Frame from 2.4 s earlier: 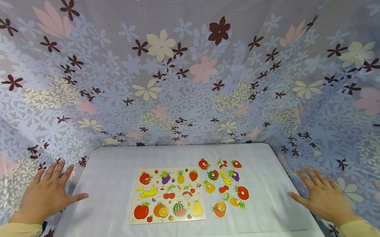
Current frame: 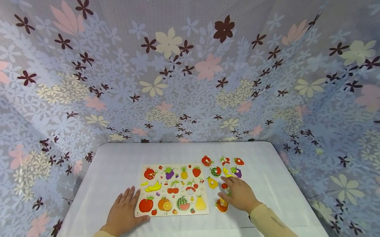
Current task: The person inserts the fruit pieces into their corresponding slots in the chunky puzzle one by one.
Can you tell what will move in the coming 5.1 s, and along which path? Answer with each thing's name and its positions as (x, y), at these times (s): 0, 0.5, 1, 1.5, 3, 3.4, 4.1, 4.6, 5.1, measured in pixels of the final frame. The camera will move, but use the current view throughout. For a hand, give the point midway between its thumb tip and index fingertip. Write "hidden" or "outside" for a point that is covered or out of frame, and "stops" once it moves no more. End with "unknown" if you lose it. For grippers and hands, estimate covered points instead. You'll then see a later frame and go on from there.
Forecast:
yellow pear puzzle piece: (213, 183) (213, 183) (211, 182) (211, 182) (199, 203) stops
right hand: (224, 185) (218, 181) (215, 183) (215, 183) (204, 201) (204, 202) (204, 202) (204, 202) (228, 199)

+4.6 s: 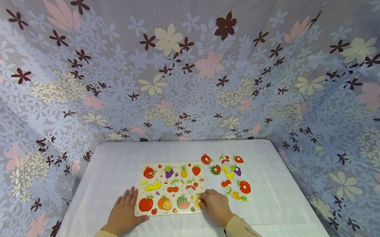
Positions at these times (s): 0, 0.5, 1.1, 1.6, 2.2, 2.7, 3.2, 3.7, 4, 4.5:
orange fruit puzzle piece: (222, 203) (222, 203) (221, 203) (221, 203) (221, 204) (222, 203) (214, 201) (210, 200) (197, 200) (182, 202)
right hand: (204, 201) (228, 197) (226, 201) (225, 202) (226, 203) (224, 202) (218, 200) (214, 199) (202, 198) (188, 200)

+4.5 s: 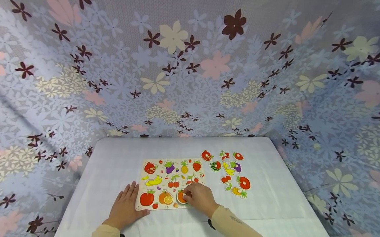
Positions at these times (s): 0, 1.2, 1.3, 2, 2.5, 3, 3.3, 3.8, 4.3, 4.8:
orange fruit puzzle piece: (183, 197) (163, 205) stops
right hand: (188, 195) (168, 204) (168, 204) (176, 202) (206, 201) (224, 203) (232, 203) (240, 201) (246, 201) (245, 202)

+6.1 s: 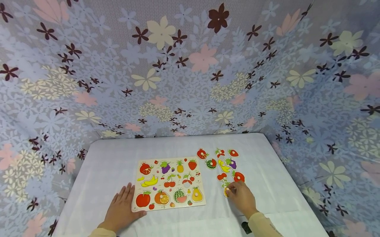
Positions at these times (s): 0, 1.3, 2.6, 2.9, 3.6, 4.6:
pineapple puzzle piece: (228, 191) (189, 171) (180, 165) stops
right hand: (231, 190) (194, 170) (184, 165) (184, 166) (201, 171) (229, 180)

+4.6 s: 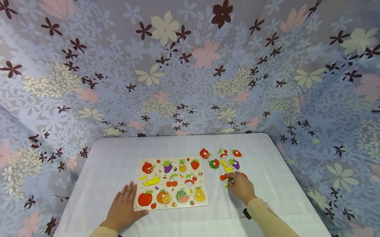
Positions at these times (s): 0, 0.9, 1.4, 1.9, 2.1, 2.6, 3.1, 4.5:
red cherries puzzle piece: (225, 179) (223, 180) (222, 180) (220, 180) (219, 180) (215, 181) (201, 181) (170, 182)
right hand: (231, 181) (227, 183) (226, 183) (224, 183) (222, 183) (218, 182) (205, 181) (175, 181)

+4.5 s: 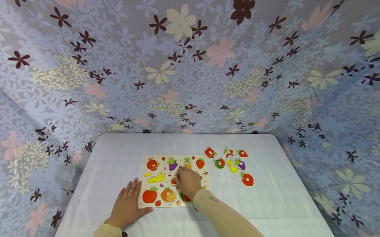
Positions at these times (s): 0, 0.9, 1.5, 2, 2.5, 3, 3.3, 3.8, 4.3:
right hand: (181, 179) (182, 180) (202, 178) (225, 186) (241, 185) (251, 184) (253, 182) stops

